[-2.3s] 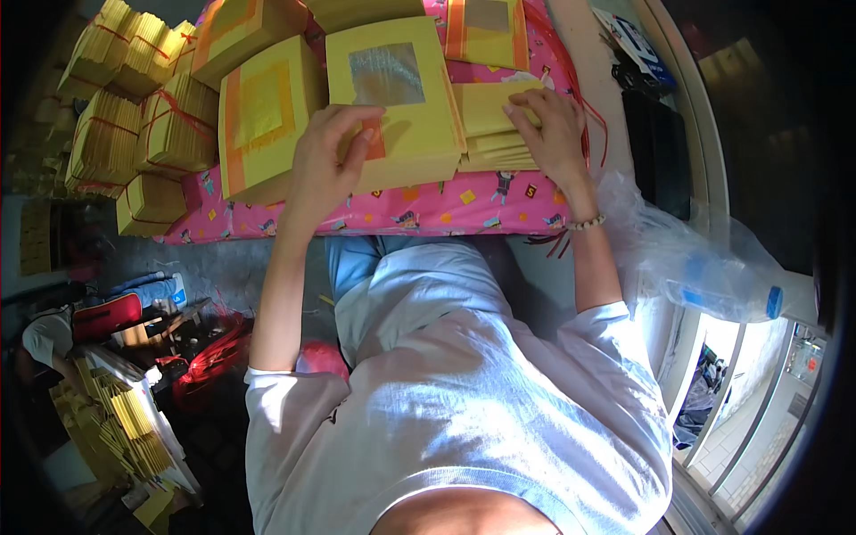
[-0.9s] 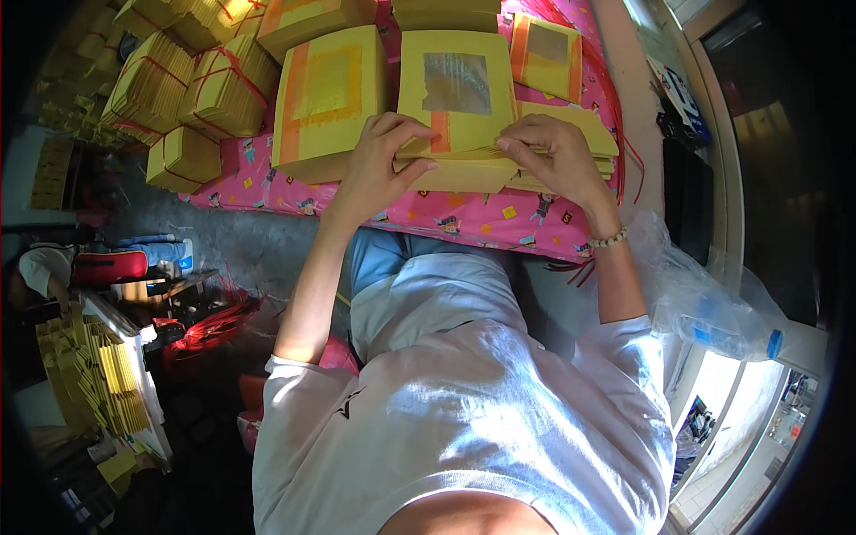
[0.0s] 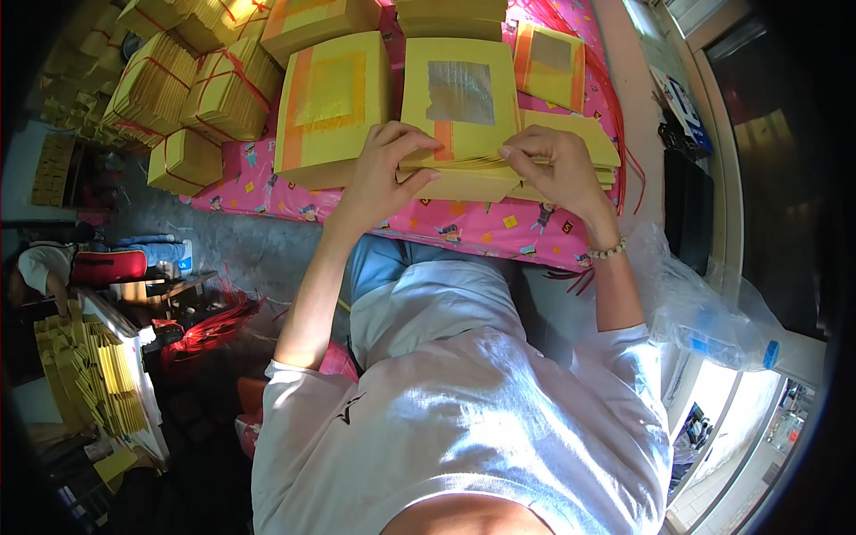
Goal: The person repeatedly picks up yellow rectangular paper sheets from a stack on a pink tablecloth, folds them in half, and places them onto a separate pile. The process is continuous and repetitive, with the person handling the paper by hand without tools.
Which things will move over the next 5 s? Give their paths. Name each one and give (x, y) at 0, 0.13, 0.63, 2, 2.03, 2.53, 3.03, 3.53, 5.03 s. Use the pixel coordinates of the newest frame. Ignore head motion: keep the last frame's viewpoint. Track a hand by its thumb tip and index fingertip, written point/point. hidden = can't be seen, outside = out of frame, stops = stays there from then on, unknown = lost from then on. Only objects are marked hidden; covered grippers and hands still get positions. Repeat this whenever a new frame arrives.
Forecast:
yellow paper sheets with silver foil: (460, 100) (460, 100) (460, 87) (484, 91) (483, 92) (482, 101) (500, 109) (483, 111) (470, 122)
left hand: (433, 174)/(433, 148) (435, 176)/(433, 148) (455, 140)/(453, 117) (458, 75)/(459, 65) (455, 73)/(457, 66) (461, 82)/(465, 64) (465, 102)/(459, 74) (463, 87)/(469, 70) (442, 98)/(445, 76)
right hand: (509, 154)/(510, 153) (508, 153)/(511, 154) (506, 125)/(508, 100) (495, 82)/(493, 72) (496, 81)/(493, 73) (493, 97)/(500, 75) (500, 127)/(512, 83) (505, 85)/(496, 83) (500, 156)/(488, 161)

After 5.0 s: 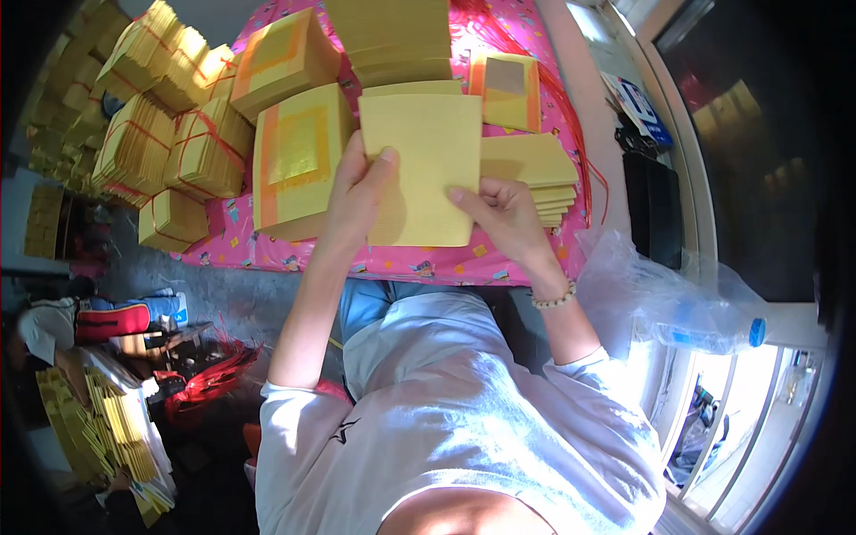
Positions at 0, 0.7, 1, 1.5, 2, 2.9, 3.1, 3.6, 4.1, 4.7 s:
yellow paper sheets with silver foil: (420, 169) (445, 202) (469, 195) (533, 161) (523, 174) (515, 172) (509, 160) stops
left hand: (394, 148)/(395, 125) (417, 180)/(416, 158) (456, 171)/(454, 156) (499, 146)/(501, 118) (489, 156)/(501, 134) (498, 166)/(507, 142) (406, 199)/(408, 175) (283, 235)/(271, 208) (277, 229)/(270, 212) (273, 225)/(272, 209)
right hand: (454, 194)/(446, 199) (494, 180)/(488, 183) (523, 175)/(521, 165) (562, 165)/(577, 159) (552, 181)/(570, 177) (529, 178)/(540, 163) (531, 155)/(533, 141) (346, 207)/(341, 188) (336, 194)/(346, 190) (333, 188)/(345, 184)

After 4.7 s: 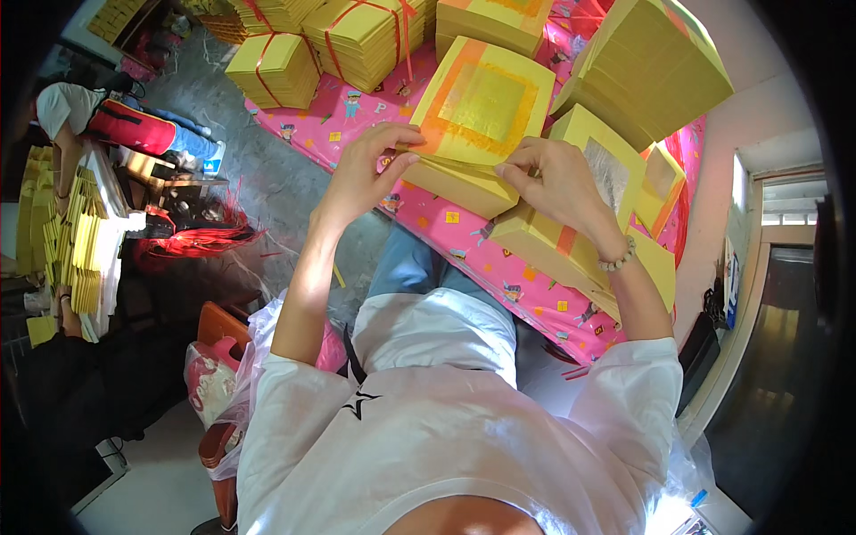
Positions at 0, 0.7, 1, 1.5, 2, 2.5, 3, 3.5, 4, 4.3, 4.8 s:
yellow paper sheets with gold foil: (481, 107) (483, 105) (492, 94) (503, 106) (503, 100) (512, 114) (517, 122) (528, 127) (535, 141) (524, 137) (525, 141)
left hand: (412, 156)/(421, 139) (425, 159)/(431, 134) (442, 134)/(461, 118) (464, 138)/(474, 121) (477, 126)/(467, 80) (500, 105)/(497, 78) (500, 92)/(511, 92) (509, 106)/(514, 89) (508, 124)/(507, 100) (513, 111)/(516, 100) (504, 120)/(506, 95)
right hand: (507, 173)/(514, 175) (507, 172)/(514, 172) (508, 164)/(527, 117) (510, 157)/(532, 82) (498, 151)/(506, 94) (525, 120)/(522, 98) (540, 118)/(525, 108) (539, 142)/(546, 107) (547, 151)/(552, 118) (547, 135)/(540, 119) (543, 143)/(539, 123)

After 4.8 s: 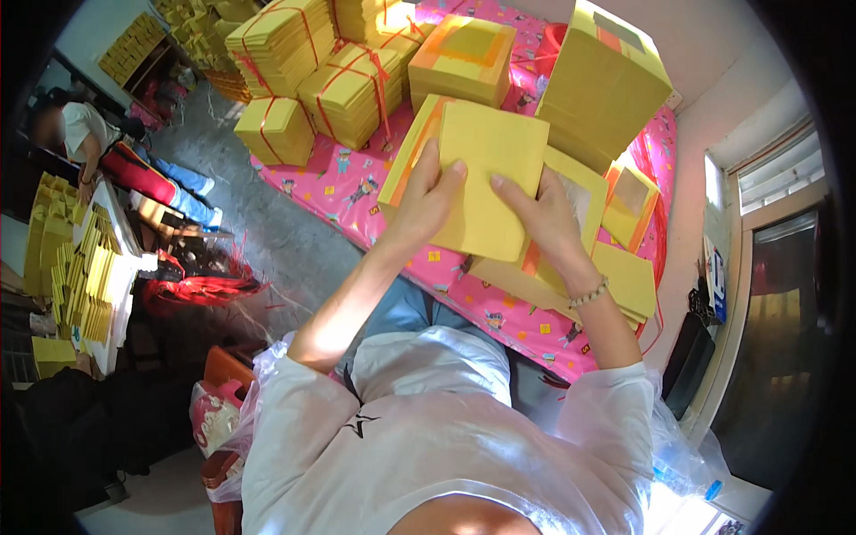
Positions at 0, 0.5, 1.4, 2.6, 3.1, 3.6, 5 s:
yellow paper sheets with gold foil: (487, 179) (477, 207) (448, 214) (330, 246) (339, 188) (344, 183) (344, 183)
yellow paper sheets with gold foil: (415, 147) (415, 147) (415, 147) (415, 147) (415, 147) (430, 156) (469, 129)
left hand: (463, 162)/(465, 141) (447, 190)/(449, 161) (412, 194)/(416, 164) (310, 254)/(311, 242) (324, 190)/(322, 187) (333, 188)/(318, 174) (440, 182)/(448, 167)
right hand: (496, 177)/(496, 161) (510, 173)/(501, 172) (474, 204)/(469, 211) (464, 233)/(468, 211) (465, 234)/(473, 224) (472, 210)/(481, 212) (465, 199)/(482, 127)

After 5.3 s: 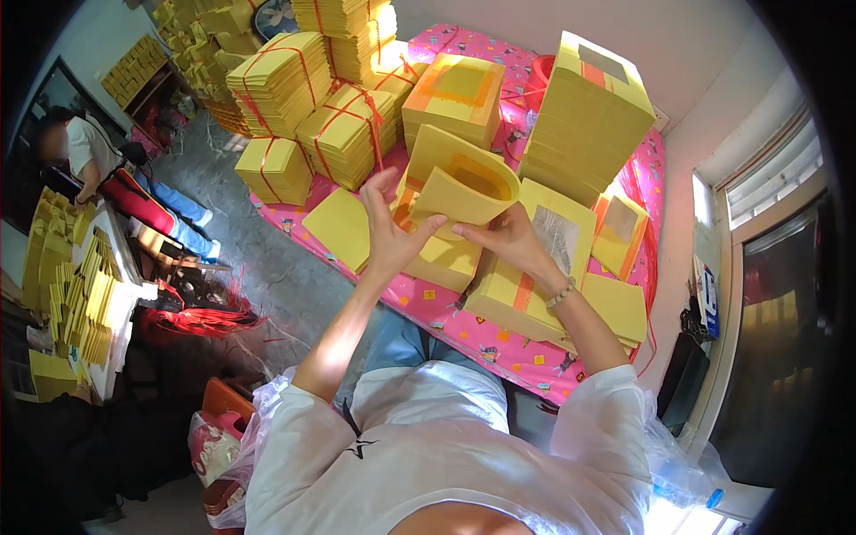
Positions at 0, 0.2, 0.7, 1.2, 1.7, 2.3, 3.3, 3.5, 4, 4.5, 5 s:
yellow paper sheets with gold foil: (464, 183) (462, 178) (473, 206) (474, 206) (478, 209) (492, 219) (472, 247) (467, 250) (453, 245) (437, 230) (422, 246)
left hand: (438, 213)/(402, 171) (448, 215)/(428, 170) (463, 203)/(457, 173) (464, 200)/(463, 177) (467, 194)/(469, 181) (472, 222)/(469, 189) (454, 234)/(454, 201) (448, 236)/(449, 205) (433, 227)/(438, 201) (416, 218)/(420, 197) (406, 242)/(400, 213)
right hand: (457, 236)/(462, 191) (459, 224)/(472, 175) (481, 195)/(485, 180) (483, 194)/(484, 184) (485, 195)/(485, 187) (491, 230)/(504, 197) (513, 203)/(505, 199) (505, 208)/(498, 212) (476, 247)/(471, 247) (467, 263)/(466, 265) (467, 246)/(469, 251)

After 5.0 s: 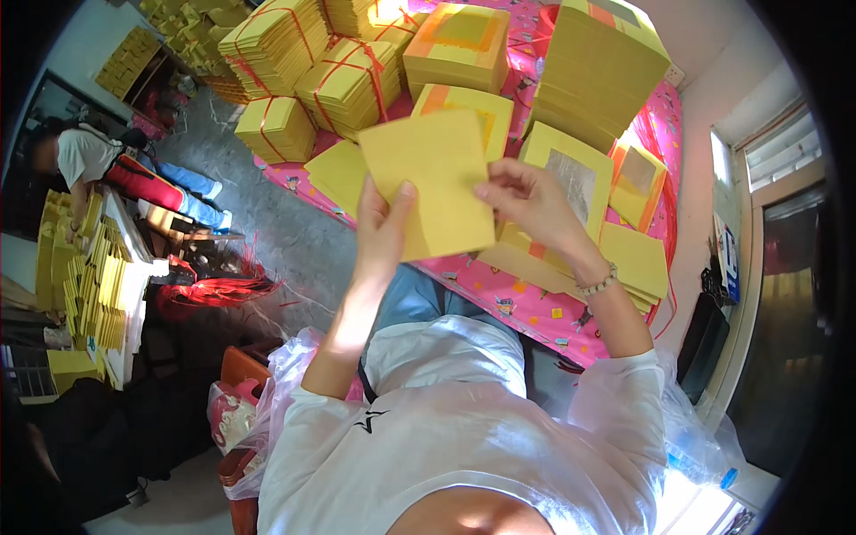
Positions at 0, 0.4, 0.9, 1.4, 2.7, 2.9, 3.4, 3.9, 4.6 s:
yellow paper sheets with gold foil: (428, 185) (411, 231) (327, 173) (349, 171) (338, 169) stops
yellow paper sheets with gold foil: (468, 104) (468, 104) (468, 104) (468, 104) (435, 147) (437, 148) (437, 149) (443, 139) (471, 136)
left hand: (413, 186)/(406, 157) (418, 224)/(414, 194) (317, 173)/(318, 162) (344, 172)/(342, 169) (397, 191)/(389, 172) (396, 191)/(389, 172) (396, 192)/(389, 174) (419, 187)/(423, 162) (435, 181)/(439, 156)
right hand: (479, 189)/(481, 195) (469, 172)/(470, 183) (476, 216)/(473, 189) (478, 222)/(473, 191) (474, 193)/(481, 193) (473, 193)/(480, 193) (473, 193)/(481, 193) (471, 186)/(480, 182) (467, 198)/(473, 138)

